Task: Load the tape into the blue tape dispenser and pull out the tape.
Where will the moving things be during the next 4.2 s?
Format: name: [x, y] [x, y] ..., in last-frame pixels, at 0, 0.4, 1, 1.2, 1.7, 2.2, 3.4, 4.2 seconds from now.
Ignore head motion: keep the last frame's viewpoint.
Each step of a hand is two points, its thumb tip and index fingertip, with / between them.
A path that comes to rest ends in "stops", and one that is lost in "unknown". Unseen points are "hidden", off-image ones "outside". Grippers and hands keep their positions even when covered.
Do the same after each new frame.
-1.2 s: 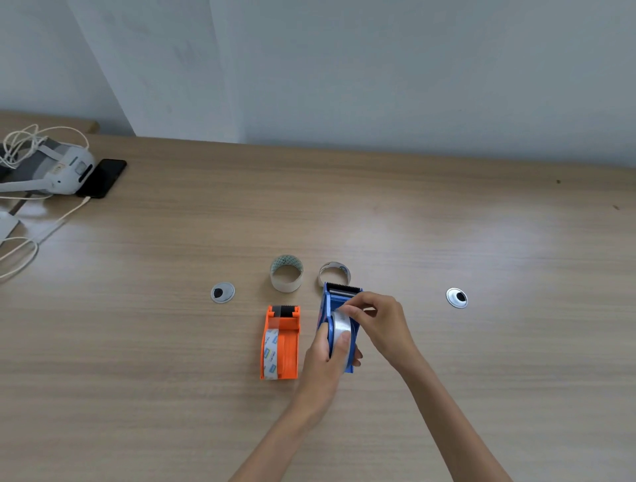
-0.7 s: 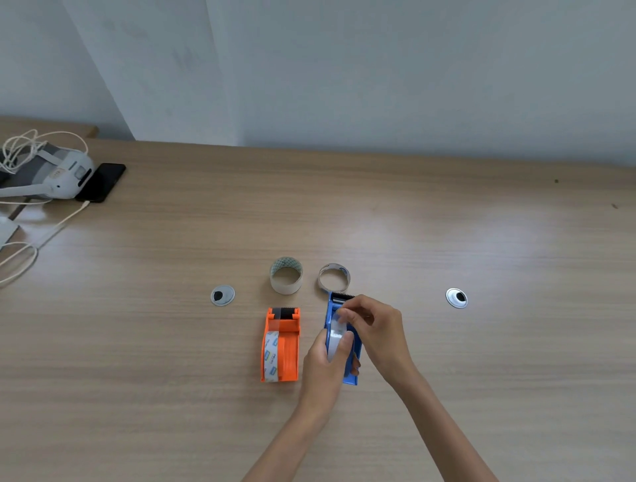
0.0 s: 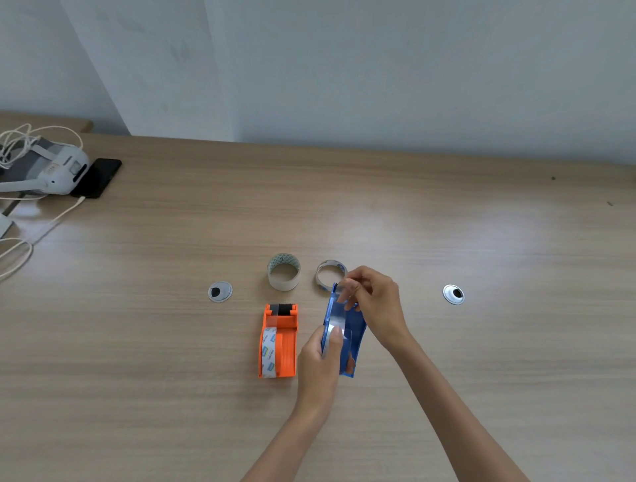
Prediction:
blue tape dispenser: [345, 329] [343, 332] [334, 328] [330, 323] [325, 326] [341, 329] [332, 325] [338, 331]
left hand: [338, 323]/[344, 345] [338, 329]/[342, 355] [334, 331]/[341, 348] [335, 328]/[339, 342] [335, 333]/[336, 348] [343, 352]/[350, 353] [337, 349]/[342, 348] [346, 352]/[349, 355]
right hand: [349, 280]/[344, 287] [358, 266]/[354, 274] [367, 264]/[357, 273] [371, 274]/[356, 282] [355, 280]/[350, 276] [356, 263]/[358, 250] [361, 282]/[362, 296] [336, 272]/[344, 275]

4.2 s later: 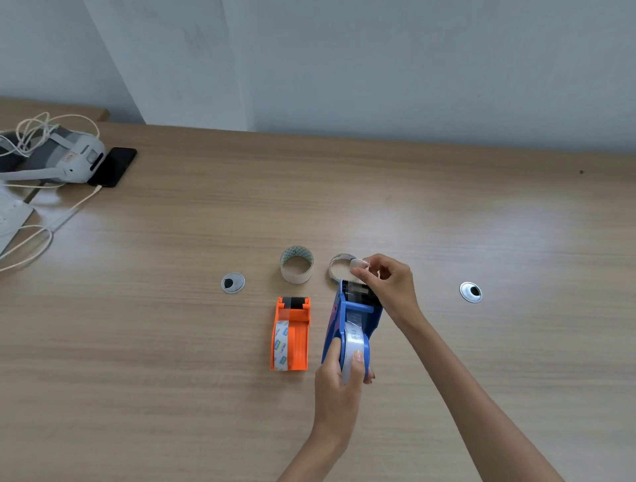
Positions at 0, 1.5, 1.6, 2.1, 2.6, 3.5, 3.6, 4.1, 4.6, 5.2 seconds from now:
blue tape dispenser: [353, 328] [360, 325] [354, 326] [342, 335] [332, 335] stops
narrow tape roll: [344, 268] [344, 268] [344, 268] [344, 268] [344, 268] [344, 268] [344, 268] [344, 268] [344, 268] [330, 272]
left hand: [361, 350]/[364, 353] [360, 333]/[370, 340] [352, 325]/[362, 337] [334, 313]/[342, 319] [328, 324]/[335, 330] [287, 329]/[285, 345] [286, 327]/[292, 337] [290, 326]/[293, 337] [286, 254]/[273, 250] [283, 268]/[277, 262]
right hand: [351, 267]/[359, 270] [348, 311]/[358, 327] [346, 308]/[348, 323] [356, 303]/[335, 320] [355, 307]/[354, 325] [325, 326]/[335, 321] [324, 327]/[334, 320] [333, 323]/[333, 323] [356, 267]/[362, 260] [346, 270]/[350, 258]

